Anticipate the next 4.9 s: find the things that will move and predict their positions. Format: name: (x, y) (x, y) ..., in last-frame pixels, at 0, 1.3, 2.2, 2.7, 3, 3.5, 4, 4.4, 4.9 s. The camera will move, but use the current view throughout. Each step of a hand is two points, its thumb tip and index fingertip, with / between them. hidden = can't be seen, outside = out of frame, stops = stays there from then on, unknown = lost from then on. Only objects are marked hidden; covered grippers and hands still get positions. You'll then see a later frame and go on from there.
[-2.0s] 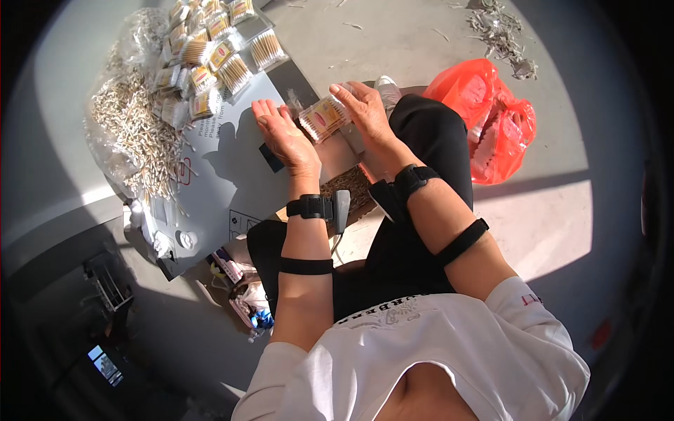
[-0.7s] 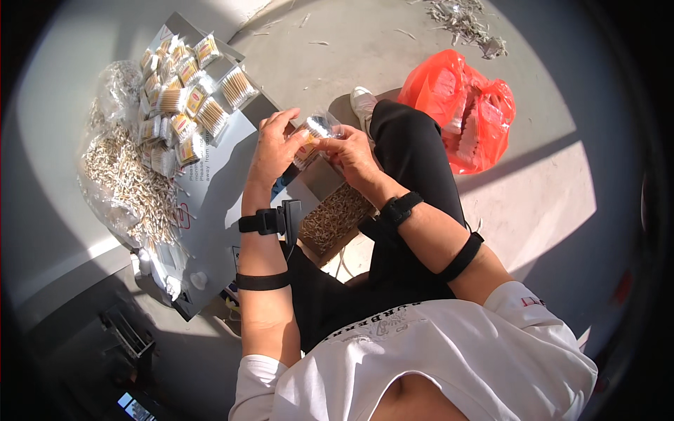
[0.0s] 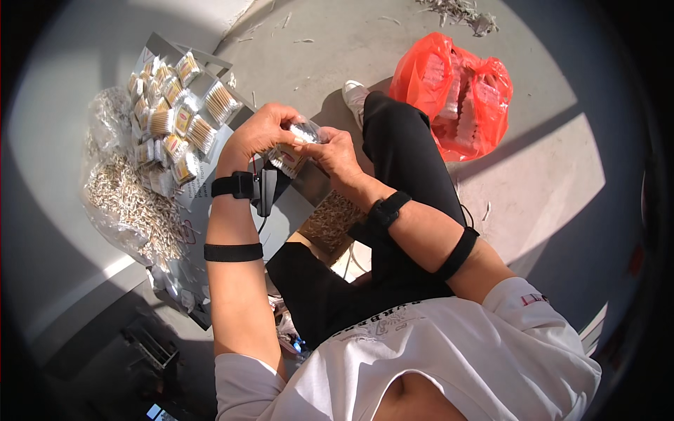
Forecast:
left hand: (298, 140)/(302, 132) (273, 159)/(269, 145) (287, 163)/(267, 139) (251, 142)/(235, 123) (250, 95)/(246, 82) (253, 100)/(250, 86) (293, 143)/(296, 121) (269, 137)/(255, 121) (248, 170)/(243, 146)
right hand: (298, 147)/(303, 146) (295, 139)/(298, 141) (294, 145)/(298, 138) (334, 97)/(314, 123) (350, 87)/(291, 99) (340, 87)/(280, 104) (295, 153)/(298, 148) (299, 141)/(299, 115) (311, 162)/(288, 144)

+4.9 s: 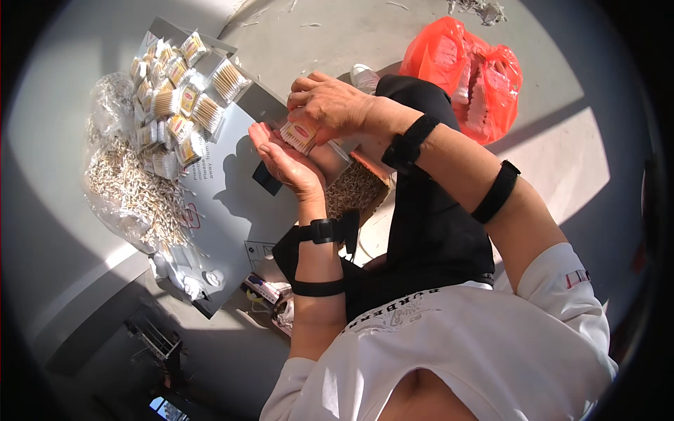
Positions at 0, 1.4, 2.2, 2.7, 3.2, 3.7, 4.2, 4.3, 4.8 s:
left hand: (257, 148)/(250, 125) (342, 147)/(285, 133) (359, 146)/(288, 128) (298, 149)/(272, 139) (274, 153)/(273, 138) (262, 158)/(268, 142) (262, 153)/(275, 141) (261, 152)/(276, 142) (261, 146)/(269, 138)

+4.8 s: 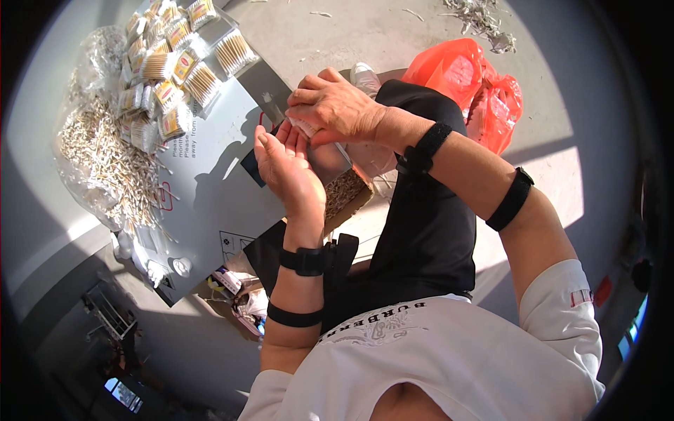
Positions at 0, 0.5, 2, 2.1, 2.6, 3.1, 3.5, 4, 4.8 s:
clear packet of cotton swabs: (303, 124) (304, 124) (310, 115) (311, 115) (303, 125) (301, 125) (318, 109) (303, 122) (306, 127)
left hand: (260, 131)/(265, 123) (266, 125)/(264, 116) (282, 141)/(270, 113) (277, 139)/(268, 116) (278, 123)/(278, 108) (279, 121)/(282, 113) (293, 128)/(265, 102) (246, 126)/(262, 122) (258, 116)/(269, 118)
right hand: (318, 140)/(293, 117) (316, 142)/(287, 120) (322, 95)/(325, 75) (320, 110)/(314, 78) (317, 136)/(294, 115) (315, 139)/(288, 116) (339, 78)/(333, 75) (319, 138)/(295, 111) (313, 139)/(294, 120)

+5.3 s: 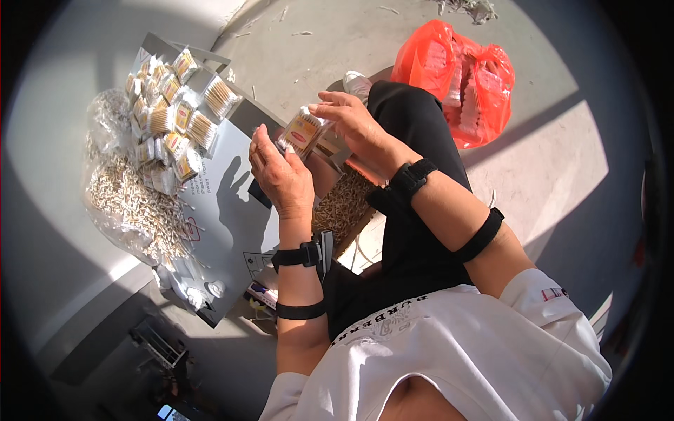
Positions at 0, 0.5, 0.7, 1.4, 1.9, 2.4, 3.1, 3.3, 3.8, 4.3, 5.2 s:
left hand: (297, 150)/(266, 128) (326, 159)/(297, 129) (324, 157)/(293, 127) (274, 151)/(258, 135) (290, 139)/(275, 123) (297, 137)/(280, 121) (303, 137)/(281, 122) unknown
right hand: (306, 114)/(306, 99) (318, 90)/(298, 113) (302, 102)/(298, 114) (303, 103)/(294, 113) (304, 103)/(295, 115) (310, 111)/(298, 118) (301, 115)/(296, 125) (299, 112)/(293, 124) (317, 134)/(317, 134) (310, 127)/(309, 132) (322, 104)/(300, 137)

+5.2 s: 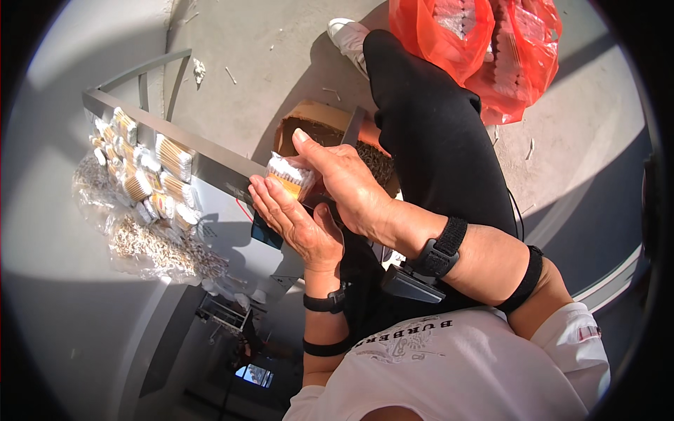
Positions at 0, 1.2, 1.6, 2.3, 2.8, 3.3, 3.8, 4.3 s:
clear packet of cotton swabs: (289, 179) (289, 180) (290, 180) (284, 185) (282, 189) (277, 201) (290, 186) hidden
left hand: (329, 199)/(267, 177) (327, 195)/(267, 179) (326, 192)/(265, 175) (323, 198)/(259, 183) (320, 200)/(257, 186) (299, 213)/(252, 198) (317, 203)/(256, 188) (321, 184)/(264, 171)
right hand: (295, 133)/(284, 172) (284, 158)/(282, 167) (283, 159)/(284, 170) (304, 171)/(286, 172) (295, 181)/(283, 178) (292, 181)/(281, 189) (273, 170)/(277, 182) (260, 156)/(284, 154)

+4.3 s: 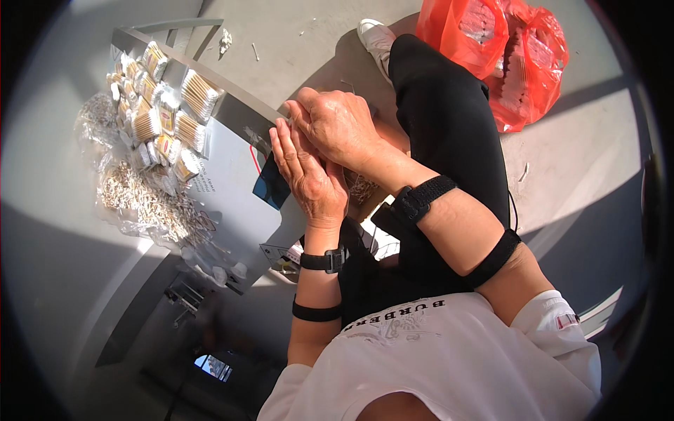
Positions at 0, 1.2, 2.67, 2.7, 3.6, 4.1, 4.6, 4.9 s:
clear packet of cotton swabs: hidden (325, 246) (290, 217) (291, 218) (271, 216) (278, 210) (281, 207) (283, 197)
left hand: (337, 146)/(288, 123) (312, 279)/(297, 280) (278, 243)/(266, 250) (277, 243)/(268, 250) (272, 221)/(266, 227) (277, 206)/(270, 209) (275, 202)/(270, 205) (273, 198)/(268, 201)
right hand: (287, 108)/(308, 114) (290, 209)/(305, 219) (276, 195)/(294, 215) (276, 196)/(294, 216) (261, 198)/(262, 181) (284, 213)/(278, 208) (279, 203)/(280, 198) (285, 188)/(281, 180)

